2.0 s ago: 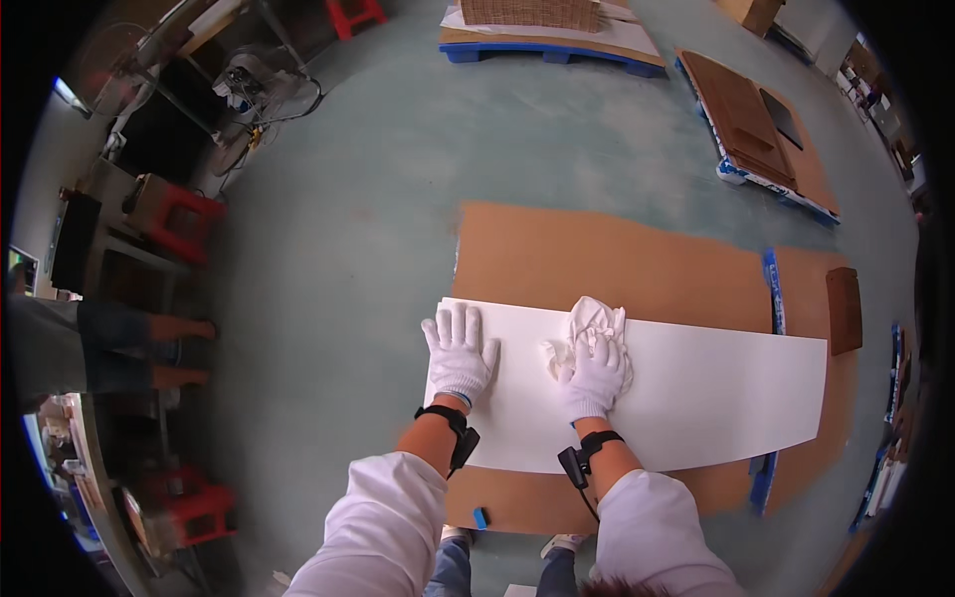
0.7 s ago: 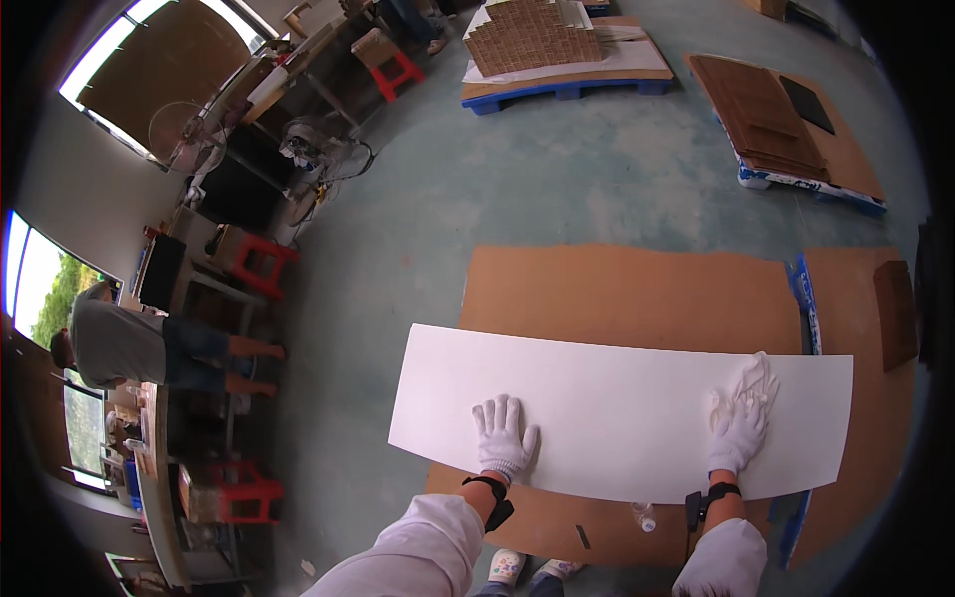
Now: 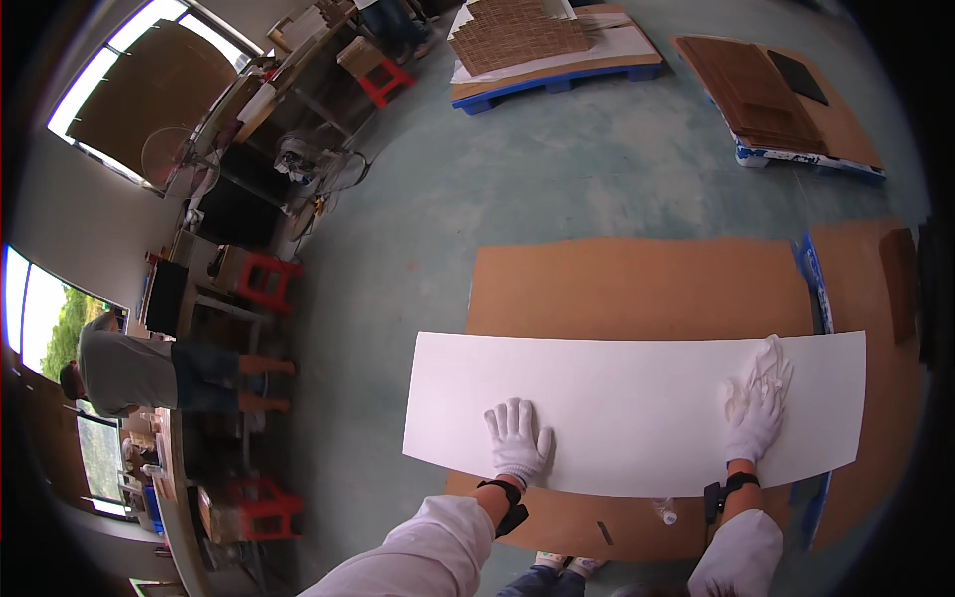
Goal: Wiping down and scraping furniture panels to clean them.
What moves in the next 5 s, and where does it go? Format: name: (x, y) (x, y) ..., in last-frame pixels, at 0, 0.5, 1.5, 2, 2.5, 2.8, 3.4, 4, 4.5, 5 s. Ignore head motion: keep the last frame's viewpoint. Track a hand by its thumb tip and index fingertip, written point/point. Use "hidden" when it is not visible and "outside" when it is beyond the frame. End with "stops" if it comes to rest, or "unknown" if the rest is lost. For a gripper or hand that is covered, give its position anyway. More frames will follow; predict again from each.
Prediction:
white cleaning cloth: (761, 376) (757, 371) (761, 379) (610, 393) (761, 343) (629, 353) (657, 362) (736, 385) (850, 377) (856, 370)
left hand: (546, 430)/(526, 405) (535, 427)/(513, 398) (538, 428)/(520, 401) (540, 423)/(527, 398) (539, 425)/(527, 403) (535, 428)/(523, 406) (523, 427)/(514, 401) (617, 411)/(602, 389) (711, 410)/(699, 382) (715, 413)/(702, 384)
right hand: (744, 406)/(758, 385) (736, 402)/(752, 379) (741, 409)/(757, 384) (604, 413)/(606, 392) (737, 350)/(749, 331) (640, 362)/(640, 337) (656, 370)/(658, 358) (712, 397)/(712, 387) (824, 400)/(831, 390) (797, 359)/(803, 362)

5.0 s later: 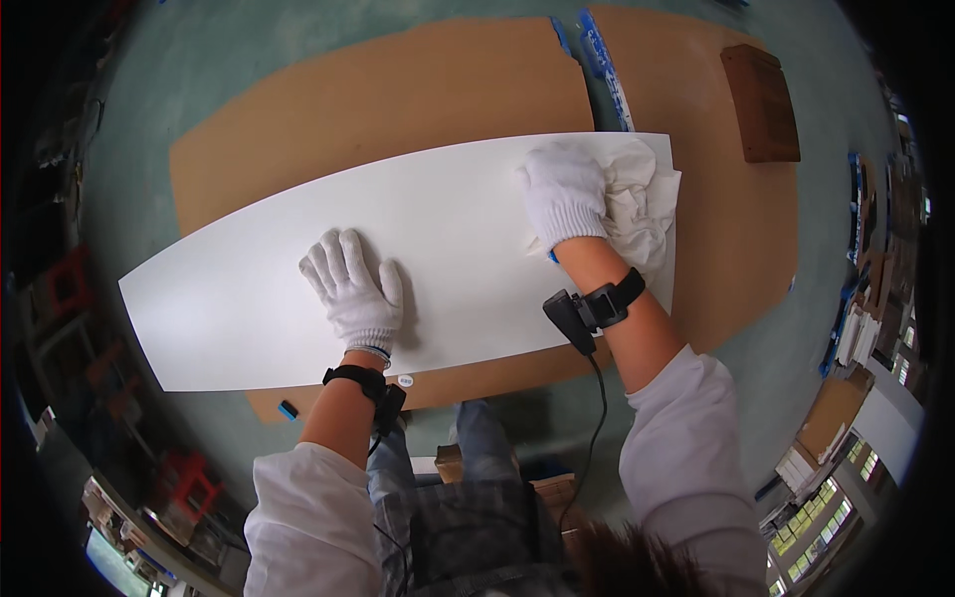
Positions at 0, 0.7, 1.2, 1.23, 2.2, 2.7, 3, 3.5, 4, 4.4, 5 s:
white cleaning cloth: (630, 201) (630, 201) (630, 201) (630, 201) (677, 185) (695, 179) (700, 178) (679, 181) (690, 201) (678, 174) (672, 184)
right hand: (529, 168)/(546, 171) (550, 157)/(564, 167) (566, 138)/(576, 141) (570, 137)/(579, 141) (676, 232)/(687, 229) (664, 155)/(670, 145) (654, 148)/(663, 145) (643, 159)/(655, 159) (671, 167)/(673, 163) (650, 161)/(659, 161) (659, 157)/(664, 157)

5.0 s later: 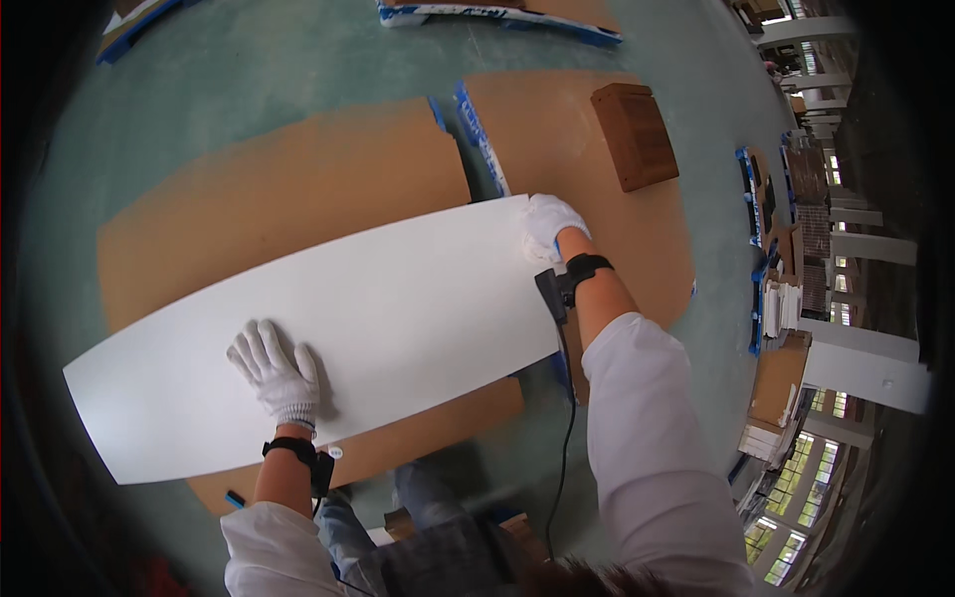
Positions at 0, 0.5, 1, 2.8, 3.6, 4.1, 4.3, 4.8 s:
white cleaning cloth: (537, 236) (541, 238) (536, 239) (588, 359) (379, 309) (395, 302) (395, 294) (409, 272)
left hand: (297, 350)/(262, 323) (297, 350)/(263, 323) (296, 349)/(262, 324) (274, 345)/(242, 320) (321, 372)/(301, 345) (308, 482)/(292, 462) (306, 469)/(298, 459) (274, 498)/(268, 502)
right hand: (528, 213)/(534, 211) (526, 214)/(537, 215) (520, 210)/(529, 210) (606, 326)/(594, 324) (354, 336)/(347, 301) (379, 326)/(363, 297) (381, 320)/(365, 289) (393, 302)/(388, 271)

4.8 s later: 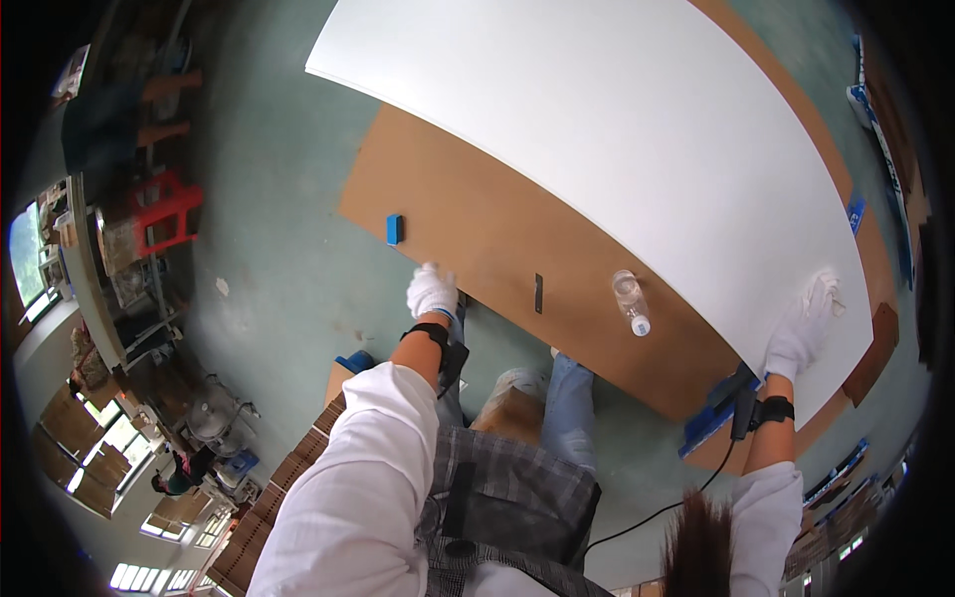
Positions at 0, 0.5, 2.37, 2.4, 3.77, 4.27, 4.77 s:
white cleaning cloth: (822, 296) (769, 117) (689, 58) stops
small blue scraper block: (394, 228) (400, 222) (353, 92) (346, 91) (379, 98) (329, 84) (302, 74)
left hand: (450, 272)/(433, 266) (411, 229)/(394, 223) (378, 110)/(354, 85) (371, 106)/(346, 82) (393, 113)/(373, 88) (353, 95)/(328, 78) (325, 82)/(301, 73)
right hand: (802, 298)/(820, 279) (751, 127)/(764, 99) (641, 73)/(656, 35) (642, 73)/(656, 35) (640, 73)/(654, 35) (645, 74)/(659, 38) (646, 77)/(660, 40)

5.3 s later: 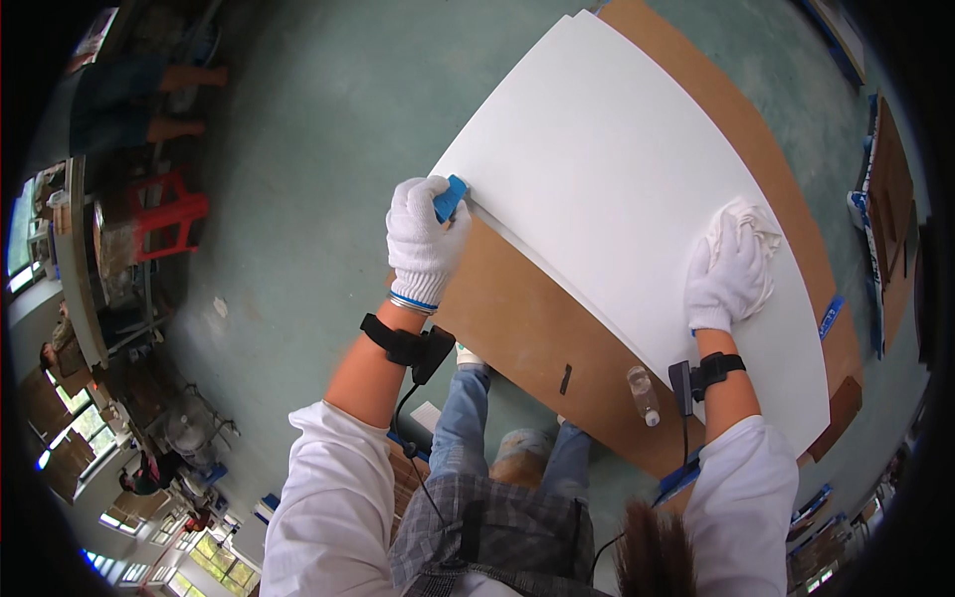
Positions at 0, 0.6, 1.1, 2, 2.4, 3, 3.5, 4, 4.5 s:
small blue scraper block: (449, 197) (595, 58) (697, 85) (643, 41) (640, 32) outside outside outside outside
left hand: (444, 191)/(429, 175) (596, 75)/(589, 14) (688, 81)/(706, 64) (641, 44)/(652, 21) (633, 34)/(647, 13) outside outside outside (588, 1)/outside
right hand: (707, 241)/(729, 214) (694, 243)/(719, 214) (693, 246)/(717, 222) (686, 251)/(713, 224) stops

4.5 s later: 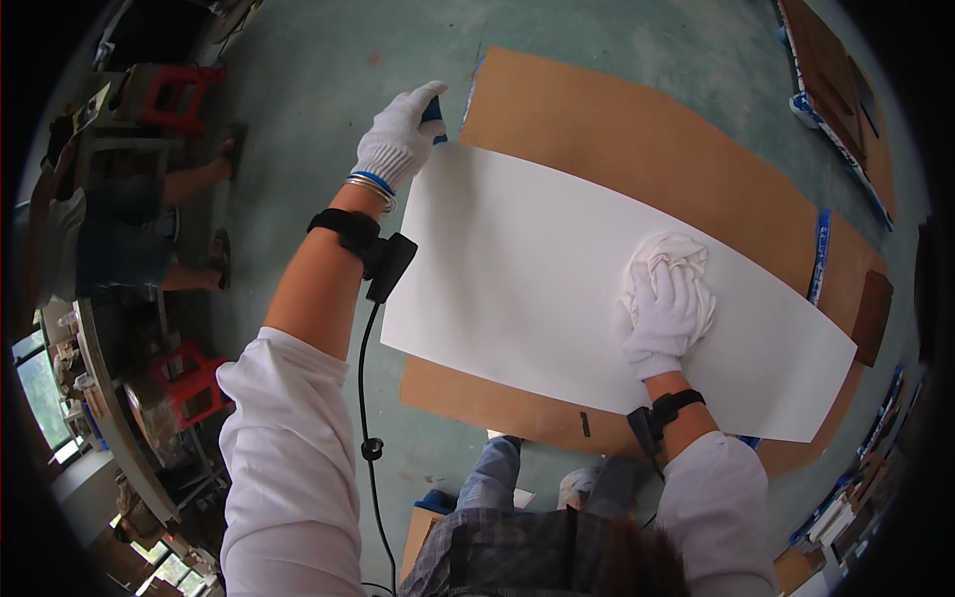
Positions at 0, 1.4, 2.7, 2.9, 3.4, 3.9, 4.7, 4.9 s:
white cleaning cloth: (670, 273) (672, 277) (668, 271) (679, 268) (681, 252) (683, 247) (722, 451) (729, 447)
small blue scraper block: (434, 118) (407, 110) (296, 263) (352, 343) (479, 373) (470, 393) stops
long white furniture panel: (622, 304) (622, 304) (622, 304) (622, 304) (622, 304) (622, 304) (678, 338) (664, 321)
left hand: (437, 122)/(435, 87) (416, 114)/(395, 83) (302, 254)/(282, 250) (345, 347)/(343, 343) (473, 380)/(476, 381) (438, 383)/(409, 379) (418, 362)/(378, 349) (542, 406)/(510, 368)
right hand: (625, 304)/(642, 264) (629, 301)/(644, 265) (631, 293)/(642, 256) (645, 284)/(654, 249) (658, 269)/(665, 235) (652, 261)/(657, 232) (707, 453)/(707, 441) (713, 447)/(717, 430)

